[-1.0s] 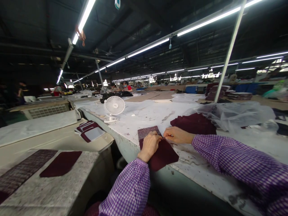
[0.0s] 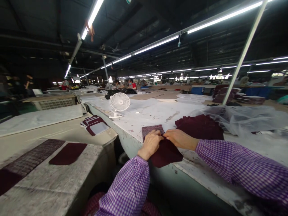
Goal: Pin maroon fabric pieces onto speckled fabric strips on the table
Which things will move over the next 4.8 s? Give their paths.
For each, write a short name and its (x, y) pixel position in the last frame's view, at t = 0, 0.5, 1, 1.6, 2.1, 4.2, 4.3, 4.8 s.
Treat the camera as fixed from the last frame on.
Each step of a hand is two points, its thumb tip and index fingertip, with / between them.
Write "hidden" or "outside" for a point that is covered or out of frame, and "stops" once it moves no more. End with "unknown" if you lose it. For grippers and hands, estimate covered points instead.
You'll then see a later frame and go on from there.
left hand: (160, 139)/(164, 141) (153, 139)/(156, 142) (149, 140)/(150, 143) (145, 140)/(148, 142) (145, 140)/(148, 141) unknown
right hand: (168, 136)/(164, 137) (169, 140)/(163, 143) (165, 140)/(154, 141) (163, 139)/(150, 141) (161, 142)/(158, 139) (158, 132)/(165, 140) (158, 125)/(164, 139) (159, 119)/(157, 141)

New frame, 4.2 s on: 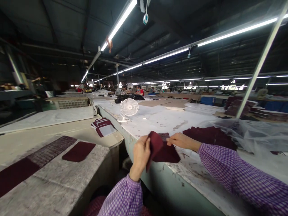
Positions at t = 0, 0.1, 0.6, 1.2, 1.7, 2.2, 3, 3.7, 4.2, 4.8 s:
maroon fabric piece: hidden (168, 158) (169, 153) (161, 143) (165, 162) (165, 161) (167, 162) (167, 160) (166, 160) (165, 161)
right hand: (166, 140)/(172, 148) (166, 133)/(171, 147) (167, 127)/(165, 149) (163, 129)/(155, 142) (162, 148)/(158, 142) (168, 146)/(169, 145) (174, 145)/(172, 146) (175, 144)/(169, 146) (175, 148)/(166, 150) (167, 147)/(156, 147)

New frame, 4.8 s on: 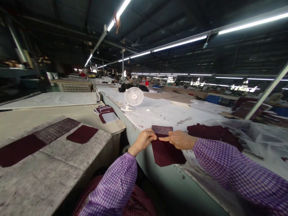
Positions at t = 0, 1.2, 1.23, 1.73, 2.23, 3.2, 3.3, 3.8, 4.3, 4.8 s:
maroon fabric piece: (167, 153) (167, 152) (167, 152) (167, 153) (170, 151) (203, 141) (205, 140) hidden hidden hidden
left hand: (157, 137)/(158, 140) (153, 138)/(154, 140) (153, 138)/(154, 141) (150, 135)/(154, 136) (154, 135)/(157, 136) (165, 155)/(168, 149) (163, 148)/(166, 149) (169, 143)/(166, 140) (170, 155)/(168, 148) (165, 143)/(163, 144)
right hand: (171, 141)/(160, 139) (169, 139)/(156, 138) (169, 139)/(156, 138) (167, 138)/(152, 138) (169, 138)/(166, 138) unknown

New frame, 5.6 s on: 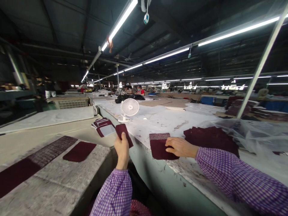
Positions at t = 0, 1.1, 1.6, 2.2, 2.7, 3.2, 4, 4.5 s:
maroon fabric piece: (124, 136) (171, 157) (171, 157) (171, 157) (171, 156) (168, 156) stops
left hand: (127, 132)/(129, 133) (166, 144)/(169, 144) (166, 144)/(169, 144) (164, 143)/(170, 145) (164, 143)/(171, 145) (156, 144)/(160, 146) (150, 144)/(152, 146) (149, 143)/(152, 141)
right hand: (167, 149)/(166, 148) (175, 140)/(173, 141) (175, 141)/(172, 142) (173, 142)/(172, 144) (174, 140)/(170, 142) (174, 145)/(167, 146) (169, 146)/(158, 143) (168, 145)/(153, 145)

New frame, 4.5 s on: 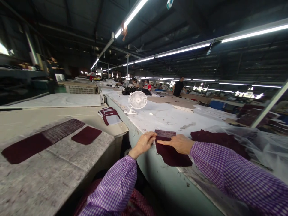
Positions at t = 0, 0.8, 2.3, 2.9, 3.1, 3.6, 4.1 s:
maroon fabric piece: (173, 154) (173, 150) (172, 171) (174, 174) (174, 174) (175, 180) (184, 183)
left hand: (156, 139)/(158, 137) (157, 139)/(157, 140) (158, 143)/(161, 144) (157, 145)/(163, 149) (158, 147)/(163, 150) (156, 147)/(158, 154) (164, 146)/(160, 151)
right hand: (174, 143)/(159, 141) (175, 139)/(174, 138) (165, 142)/(163, 147) (166, 144)/(164, 149) (166, 144)/(165, 150) (167, 146)/(167, 151) (169, 146)/(173, 151)

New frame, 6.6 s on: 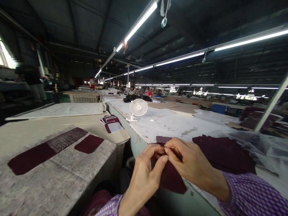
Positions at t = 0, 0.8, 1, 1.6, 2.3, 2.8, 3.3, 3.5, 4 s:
maroon fabric piece: (170, 174) (177, 185) (174, 186) (173, 189) (173, 190) (176, 191) (176, 190) stops
left hand: (166, 156)/(167, 157) (159, 151)/(159, 154) (158, 153)/(158, 155) (158, 156)/(160, 158) (156, 160)/(158, 161) (158, 162)/(162, 160) (158, 161)/(162, 161) (158, 162)/(162, 157) (154, 156)/(157, 159)
right hand: (169, 149)/(166, 152) (167, 150)/(165, 150) (166, 152)/(163, 150) (168, 153)/(162, 154) (168, 156)/(162, 156) (169, 156)/(168, 163) (167, 154)/(168, 162) (167, 154)/(167, 161) (164, 155)/(162, 157)

